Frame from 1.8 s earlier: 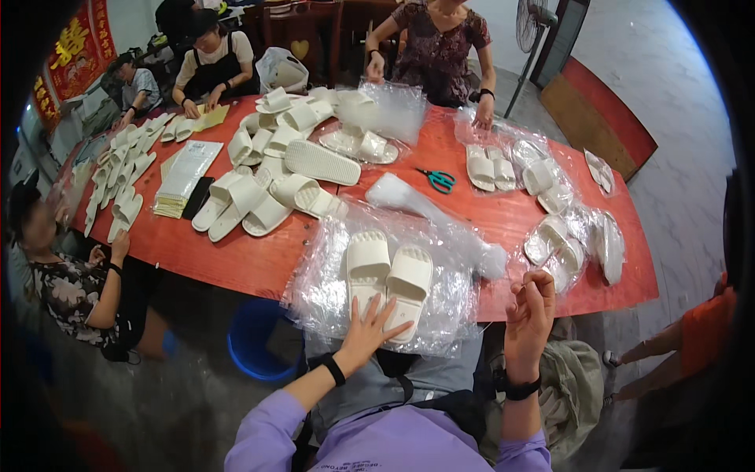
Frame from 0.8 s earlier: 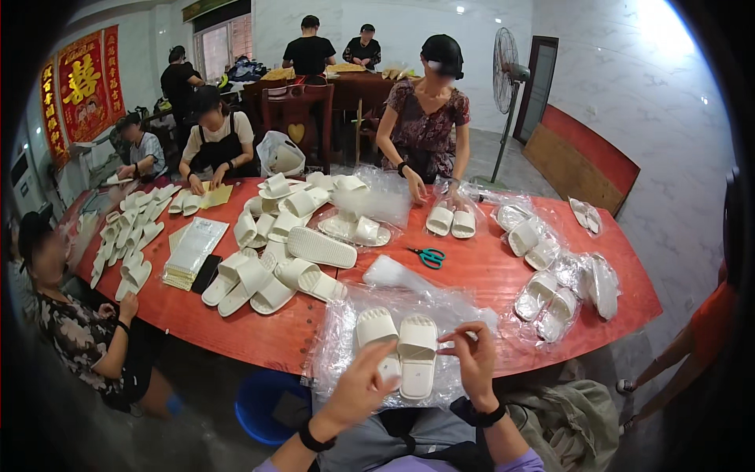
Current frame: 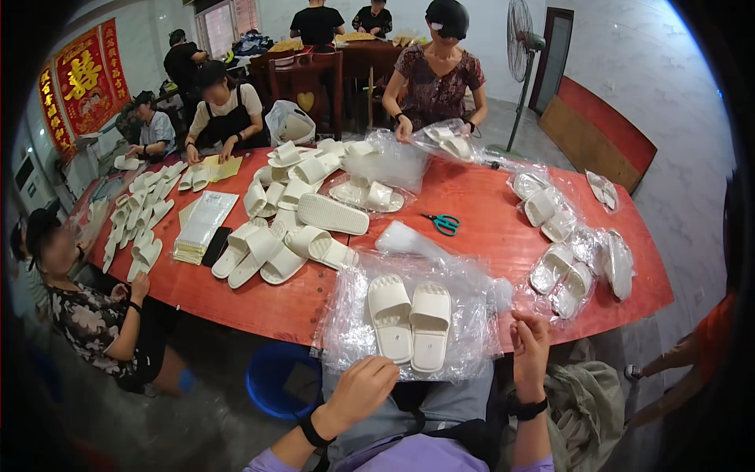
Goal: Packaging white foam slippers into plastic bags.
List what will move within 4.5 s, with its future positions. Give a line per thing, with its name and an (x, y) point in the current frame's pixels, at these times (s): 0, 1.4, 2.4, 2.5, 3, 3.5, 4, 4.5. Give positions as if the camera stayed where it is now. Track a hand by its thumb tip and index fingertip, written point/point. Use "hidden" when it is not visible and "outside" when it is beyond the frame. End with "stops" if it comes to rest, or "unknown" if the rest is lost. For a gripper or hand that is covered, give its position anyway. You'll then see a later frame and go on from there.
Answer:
thin plastic loop fastener: (514, 319) (459, 298) hidden hidden hidden hidden (397, 276) (402, 274)
left hand: (397, 378)/(396, 371) (402, 349)/(397, 347) (410, 346)/(401, 325) (400, 339)/(397, 328) (380, 330)/(376, 324) (395, 322)/(397, 318) (398, 324)/(398, 320) (398, 327)/(401, 323)
right hand: (522, 323)/(522, 316) (464, 297)/(459, 294) (391, 307)/(394, 282) (388, 310)/(393, 285) (405, 309)/(402, 289) (408, 310)/(406, 287) (398, 274)/(398, 272) (404, 274)/(404, 271)

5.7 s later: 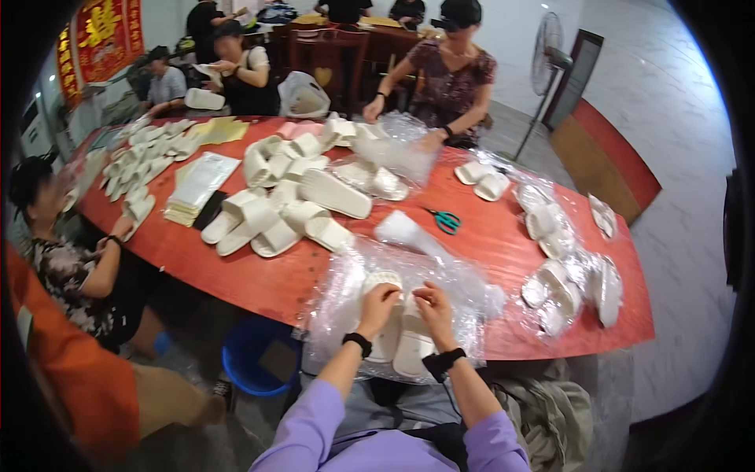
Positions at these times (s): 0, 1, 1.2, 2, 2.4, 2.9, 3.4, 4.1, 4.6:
green woven sack: (549, 422) (549, 422) (549, 422) (549, 422) (549, 422) (549, 422) (549, 422) (534, 430) (526, 445)
left hand: (397, 294)/(399, 292) (404, 298)/(406, 294) (404, 297)/(406, 295) (406, 298)/(405, 298) (395, 295)/(396, 294) (394, 330)/(401, 315) (387, 344)/(388, 326) (374, 346)/(376, 328) (388, 356)/(387, 337)
right hand: (419, 299)/(418, 293) (415, 299)/(414, 295) (417, 298)/(415, 294) (412, 300)/(414, 296) (447, 331)/(452, 313) (488, 339)/(492, 330) (513, 355)/(514, 345) (467, 458)/(470, 456) (512, 464)/(521, 471)

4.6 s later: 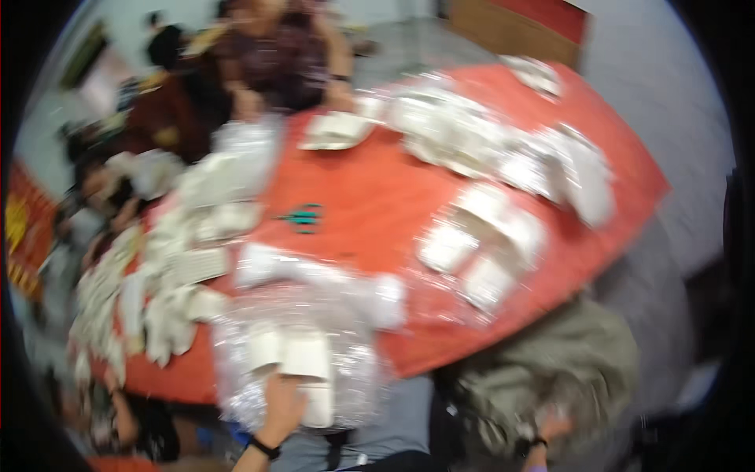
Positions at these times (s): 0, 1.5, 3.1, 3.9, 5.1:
green woven sack: (549, 383) (534, 372) (534, 372) (528, 382) (524, 374)
bagged pair of white slippers: hidden (563, 404) (373, 252) stops
left hand: (301, 399)/(291, 381) (297, 393)/(287, 376) (272, 405)/(261, 385) (405, 439)/(421, 421) (467, 380)/(484, 360)
right hand: (546, 403)/(562, 405) (568, 423)/(590, 409) (575, 368)/(561, 372) (438, 375)/(440, 370) (528, 382)/(532, 367)

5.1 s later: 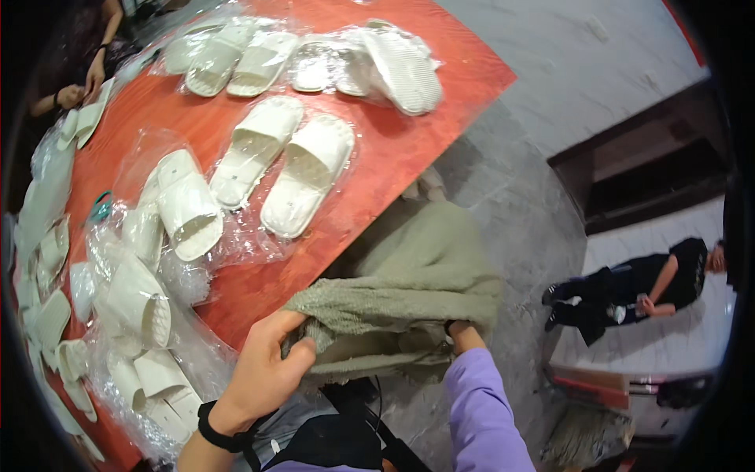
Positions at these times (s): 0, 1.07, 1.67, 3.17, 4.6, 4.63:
green woven sack: (401, 295) (358, 291) (381, 304) (391, 283) (437, 385) (438, 387)
bagged pair of white slippers: hidden (465, 338) (213, 323) (269, 211) hidden hidden
bagged pair of white slippers: hidden hidden (172, 168) (130, 120) stops
bagged pair of white slippers: hidden hidden hidden hidden (175, 288) (153, 289)
bagged pair of white slippers: hidden hidden hidden hidden (323, 378) (292, 350)
left hand: (309, 342)/(324, 308) (268, 299)/(270, 285) (270, 309)/(270, 291) (314, 313)/(310, 277) (297, 318)/(294, 300) (299, 320)/(297, 303)
right hand: (413, 298)/(411, 282) (516, 340)/(513, 323) (243, 221)/(261, 139) (306, 237)/(299, 242) (152, 392)/(171, 401) (116, 350)/(132, 353)

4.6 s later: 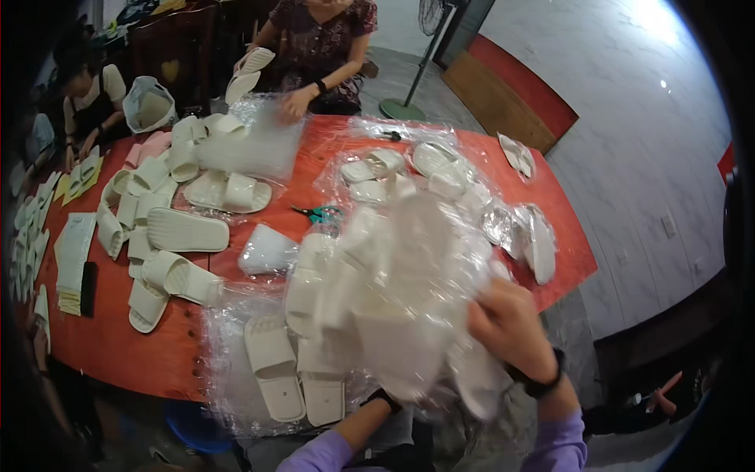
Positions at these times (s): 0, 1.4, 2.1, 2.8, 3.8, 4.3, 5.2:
green woven sack: (501, 442) (595, 314) (545, 326) (544, 302) (530, 347) (482, 426) (485, 371)
bagged pair of white slippers: (401, 301) (345, 278) stops
bagged pair of white slippers: (472, 372) (466, 287) stops
bagged pair of white slippers: hidden hidden hidden hidden (488, 420) (531, 284) (408, 292)
left hand: (432, 373)/(434, 363) (490, 331)/(483, 310) (503, 350)/(490, 323) (478, 345)/(466, 329) (443, 350)/(441, 331) (438, 344)/(440, 333) (404, 329)/(415, 330)
right hand: (472, 314)/(485, 319) (465, 404)/(465, 404) (409, 334)/(410, 327) (357, 325)/(359, 313) (510, 435)/(505, 438) (564, 336)/(555, 341) (481, 305)/(506, 296)

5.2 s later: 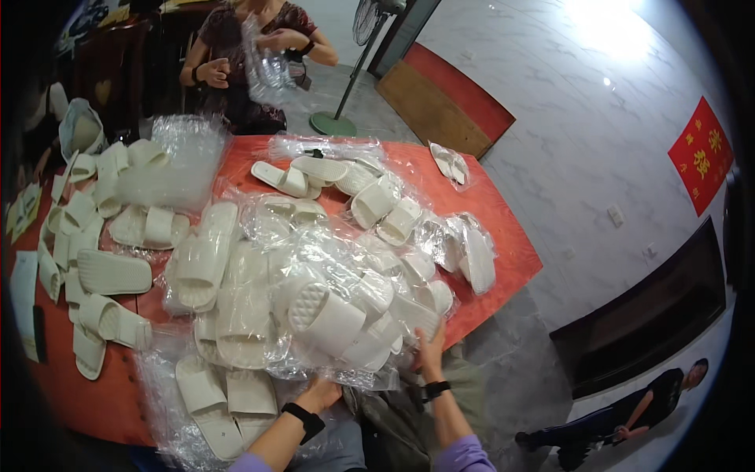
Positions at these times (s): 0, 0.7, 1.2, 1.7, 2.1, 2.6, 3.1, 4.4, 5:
white foam slipper: (208, 404) (208, 404) (208, 404) (202, 399) (202, 403) (87, 409) hidden hidden hidden
white foam slipper: (254, 407) (254, 407) (254, 407) (253, 402) (256, 420) (143, 424) (91, 390) stops
green woven sack: (413, 413) (434, 426) (430, 438) stops
bagged pair of white slippers: (336, 321) (325, 322) (323, 313) (246, 339) (262, 370) (271, 368) (245, 385) (216, 405) (217, 398)
left hand: (336, 359)/(349, 358) (362, 382)/(368, 378) (235, 433)/(229, 416) (245, 403)/(236, 396) (240, 403)/(235, 397) (120, 420)/(118, 414) (197, 445)/(195, 433) (189, 412)/(170, 378) (194, 418)/(182, 395)
right hand: (415, 329)/(442, 316) (341, 354)/(365, 306) (362, 296)/(358, 291) (289, 363)/(283, 337) (295, 389)/(286, 369) (306, 378)/(298, 357) (275, 404)/(278, 376) (249, 362)/(234, 348) (267, 407)/(256, 377)

